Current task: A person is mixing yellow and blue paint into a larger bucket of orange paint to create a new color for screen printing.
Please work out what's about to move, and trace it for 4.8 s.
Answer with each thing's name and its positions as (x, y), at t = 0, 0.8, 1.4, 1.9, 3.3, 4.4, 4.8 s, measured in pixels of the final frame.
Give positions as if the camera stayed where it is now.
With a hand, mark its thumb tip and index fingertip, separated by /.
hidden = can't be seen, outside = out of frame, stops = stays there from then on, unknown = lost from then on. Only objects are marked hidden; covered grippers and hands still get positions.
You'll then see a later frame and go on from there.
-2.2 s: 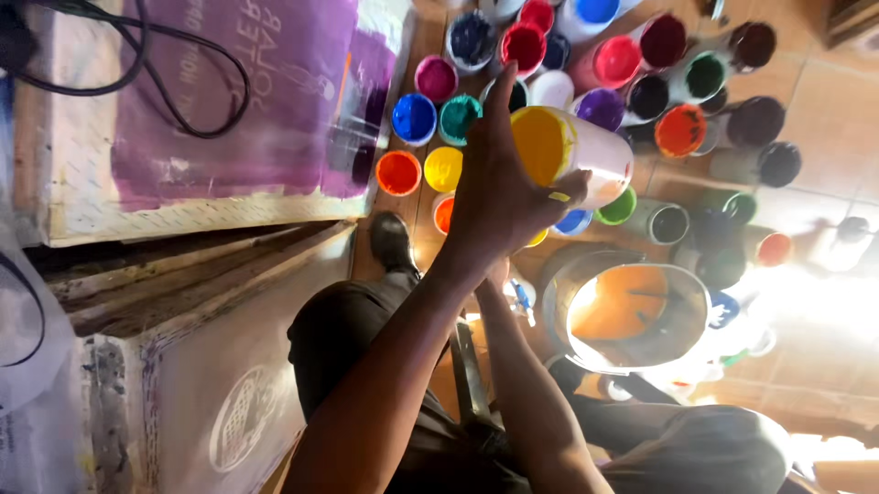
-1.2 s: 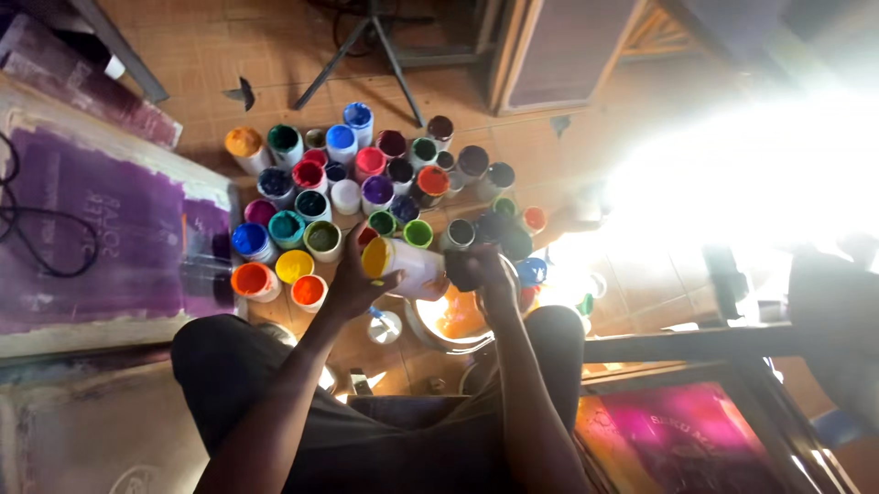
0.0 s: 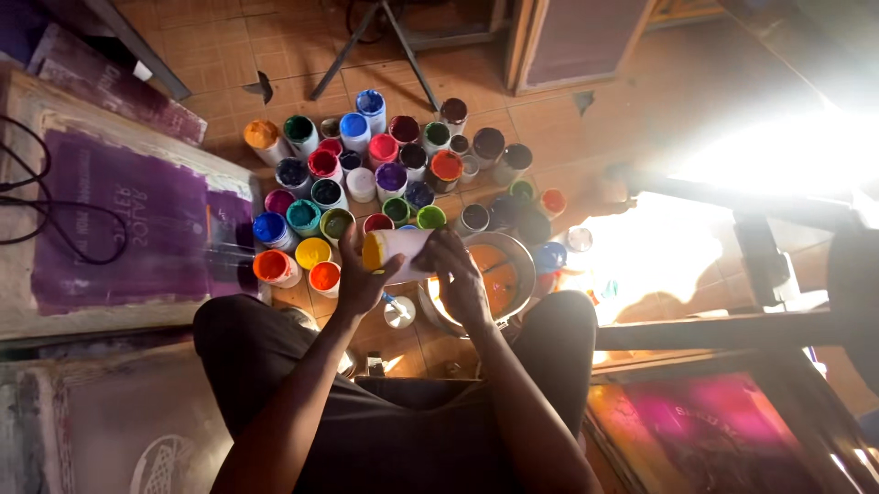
white jar of yellow paint: (398, 254) (394, 255) (406, 264) (390, 260) (395, 250) (348, 236) (343, 249)
dark scrubbing rag: (427, 257) (425, 251) (438, 248) (430, 260) (436, 254) (422, 236) (425, 246)
left hand: (405, 254)/(351, 222) (398, 253)/(347, 215) (406, 272)/(362, 223) (381, 262)/(346, 219) (386, 253)/(343, 217) (358, 242)/(303, 202) (354, 252)/(322, 211)
right hand: (436, 261)/(427, 245) (425, 258)/(425, 232) (436, 247)/(438, 237) (423, 265)/(425, 241) (425, 274)/(426, 235) (426, 241)/(424, 229) (431, 245)/(432, 240)

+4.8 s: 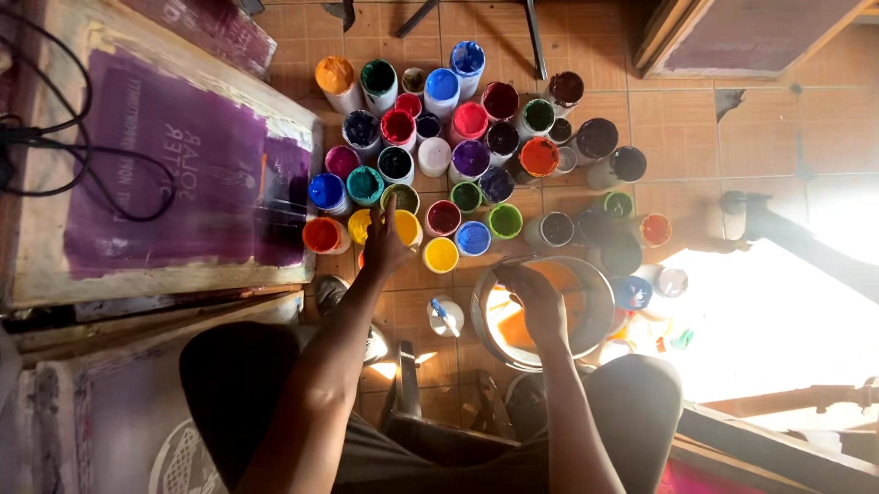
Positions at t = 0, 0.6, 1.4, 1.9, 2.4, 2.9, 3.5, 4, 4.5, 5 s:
dark scrubbing rag: (505, 273) (505, 263) (532, 312) (531, 319) (538, 321) hidden hidden hidden hidden hidden
left hand: (417, 245)/(392, 191) (414, 260)/(409, 222) (448, 271)/(430, 280) (506, 257)/(514, 262) (495, 264)/(529, 286) (501, 268)/(524, 292) (493, 269)/(522, 286) (497, 265)/(519, 277) (535, 278)/(541, 290) (543, 275)/(563, 296)
right hand: (515, 276)/(516, 267) (510, 262)/(507, 257) (544, 311)/(550, 313) (550, 296)/(535, 299) (544, 309)/(540, 310) (513, 333)/(517, 322) (565, 327)/(573, 332) (528, 316)/(524, 306) (562, 314)/(548, 311) (560, 303)/(549, 298)

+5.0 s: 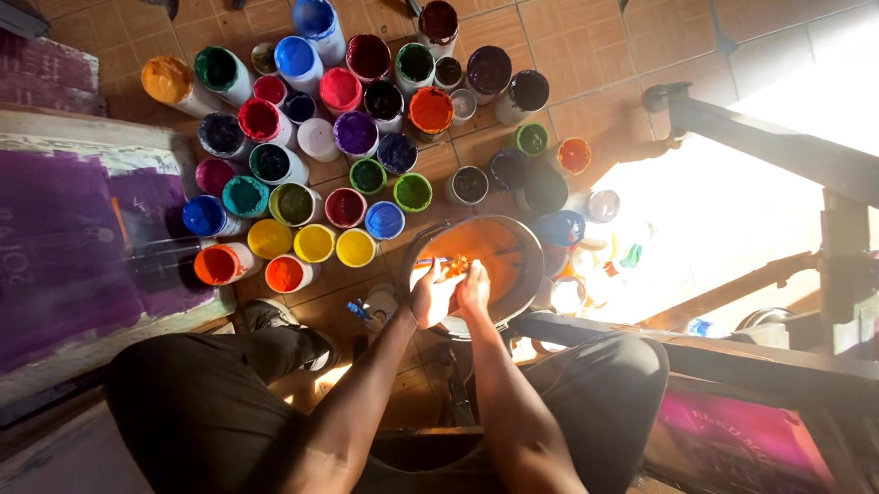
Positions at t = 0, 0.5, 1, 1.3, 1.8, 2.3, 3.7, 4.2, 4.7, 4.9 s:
dark scrubbing rag: hidden (448, 286) (462, 287) (470, 288) (457, 300) hidden hidden (441, 279) (446, 280) (459, 283)
left hand: (440, 249)/(471, 263) (441, 247)/(453, 250) (456, 264)/(441, 251) (461, 276)/(441, 255) (444, 266)/(433, 239) (453, 286)/(440, 247) (447, 287)/(439, 252) (452, 291)/(462, 273) (436, 283)/(444, 271) (438, 290)/(440, 275)
right hand: (485, 263)/(473, 260) (464, 268)/(464, 265) (458, 269)/(454, 276) (476, 268)/(468, 272) (464, 288)/(460, 288) (464, 287)/(458, 292) (469, 287)/(463, 293) (436, 281)/(453, 265) (449, 284)/(463, 265) (429, 288)/(442, 270)

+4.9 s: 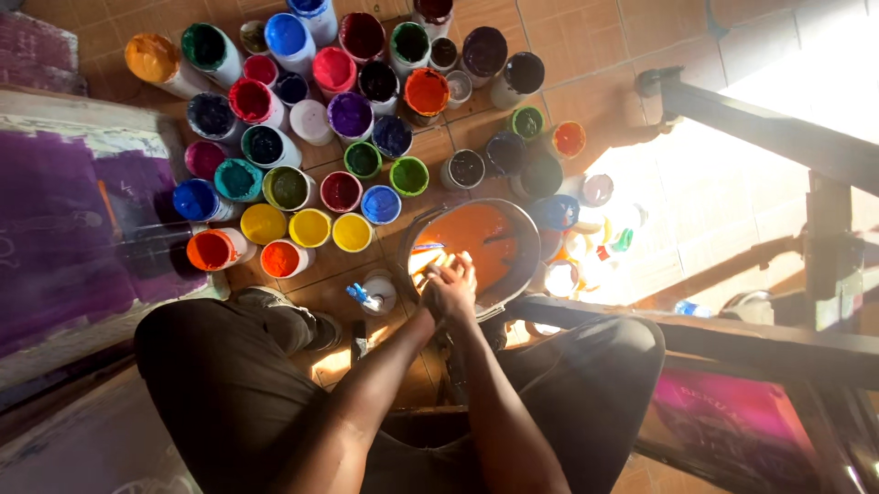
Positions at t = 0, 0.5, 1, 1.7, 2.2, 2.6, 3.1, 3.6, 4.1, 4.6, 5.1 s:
white jar of lemon-yellow paint: (353, 232) (353, 232) (353, 232) (353, 232) (353, 232) (358, 238) (354, 256) (367, 304) (384, 370) (395, 369) (410, 370)
dark scrubbing rag: (466, 269) (489, 276) (484, 268) (473, 279) (465, 287) (476, 277) (469, 255) (409, 268) (401, 318) (406, 365) (445, 298)
left hand: (444, 276)/(446, 262) (465, 286)/(480, 270) (433, 264)/(437, 229) (339, 258)/(344, 265) (352, 229)/(356, 226) (348, 227)/(363, 226) (337, 235)/(361, 241) (345, 275)/(370, 285) (367, 327)/(394, 335) (385, 328)/(406, 340) (389, 329)/(427, 354)
right hand: (436, 274)/(449, 257) (493, 252)/(493, 258) (489, 250)/(476, 257) (479, 260)/(495, 265) (463, 256)/(467, 258) (485, 229)/(464, 250) (467, 240)/(470, 239) (425, 279)/(417, 265) (421, 347)/(400, 315) (430, 389)/(414, 363) (450, 299)/(446, 288)

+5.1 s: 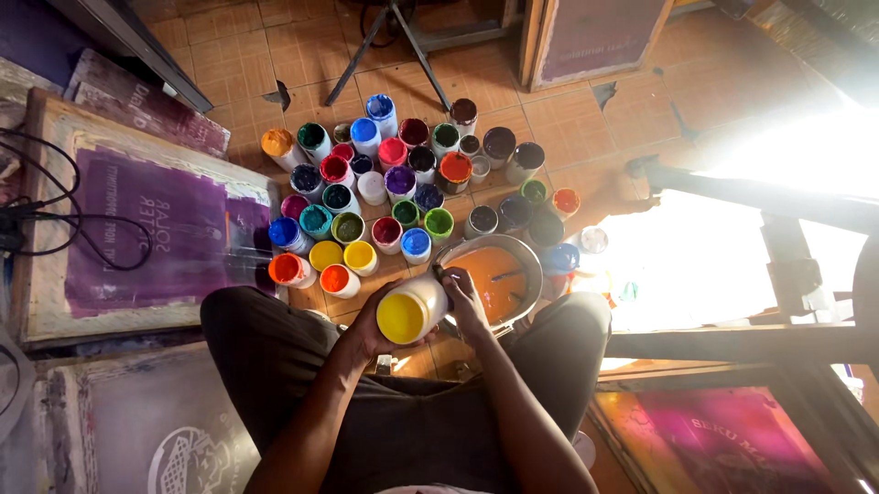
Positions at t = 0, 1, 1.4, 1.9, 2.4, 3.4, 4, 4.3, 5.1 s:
white jar of lemon-yellow paint: (412, 309) (401, 294) (402, 294) (403, 296) (390, 284) (400, 286) (400, 286) stops
dark scrubbing rag: (445, 279) (417, 285) (421, 297) (421, 273) (408, 299) (428, 275) (442, 281) (419, 307) (413, 314)
left hand: (400, 279)/(426, 304) (388, 278)/(420, 285) (388, 276)/(420, 288) (386, 278)/(419, 291) (382, 273)/(401, 277) (383, 271)/(406, 276) (377, 264)/(408, 272) stops
right hand: (448, 277)/(446, 273) (424, 293)/(412, 267) (426, 287)/(417, 268) (428, 276)/(414, 271) (398, 313)/(417, 271) (427, 286)/(425, 269) (439, 284)/(441, 267) (403, 311)/(411, 283) (407, 312)/(402, 309)

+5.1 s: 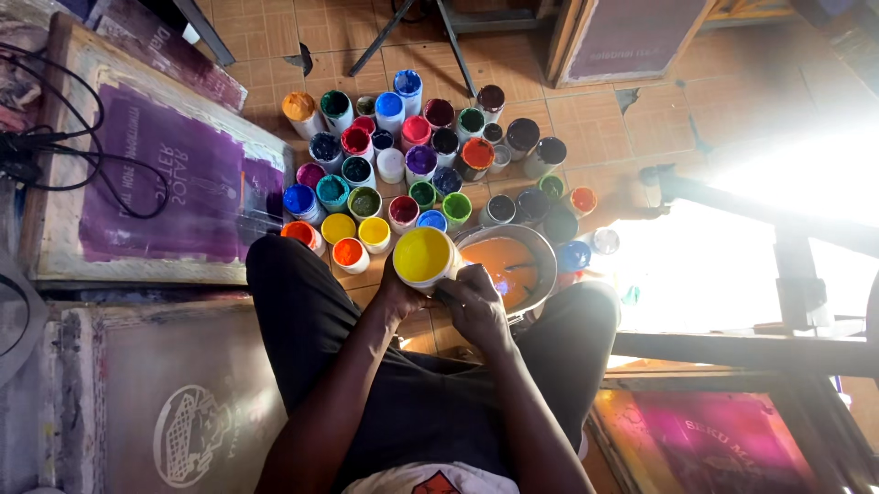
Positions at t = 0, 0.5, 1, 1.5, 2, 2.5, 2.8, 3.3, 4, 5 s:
white jar of lemon-yellow paint: (426, 261) (425, 261) (427, 261) (428, 256) (431, 264) (418, 271) (420, 276) (420, 283) (432, 275) (431, 256)
dark scrubbing rag: (450, 291) (456, 296) (451, 293) (452, 298) (484, 287) (469, 289) (476, 277) (479, 274) (498, 266) (467, 260)
left hand: (407, 241)/(437, 252) (405, 239)/(436, 250) (404, 237)/(433, 252) (412, 236)/(436, 250) (413, 249)/(435, 252) (405, 255)/(424, 260) (408, 255)/(433, 267) (410, 260)/(431, 267) (413, 255)/(436, 264) (414, 235)/(442, 247)
right hand: (444, 288)/(439, 285) (448, 289)/(441, 286) (446, 287)/(440, 282) (446, 290)/(434, 283) (466, 274)/(479, 259) (445, 280)/(453, 263) (458, 273)/(460, 270) (462, 269)/(464, 273) (497, 256)/(507, 238) (469, 260)/(468, 252)

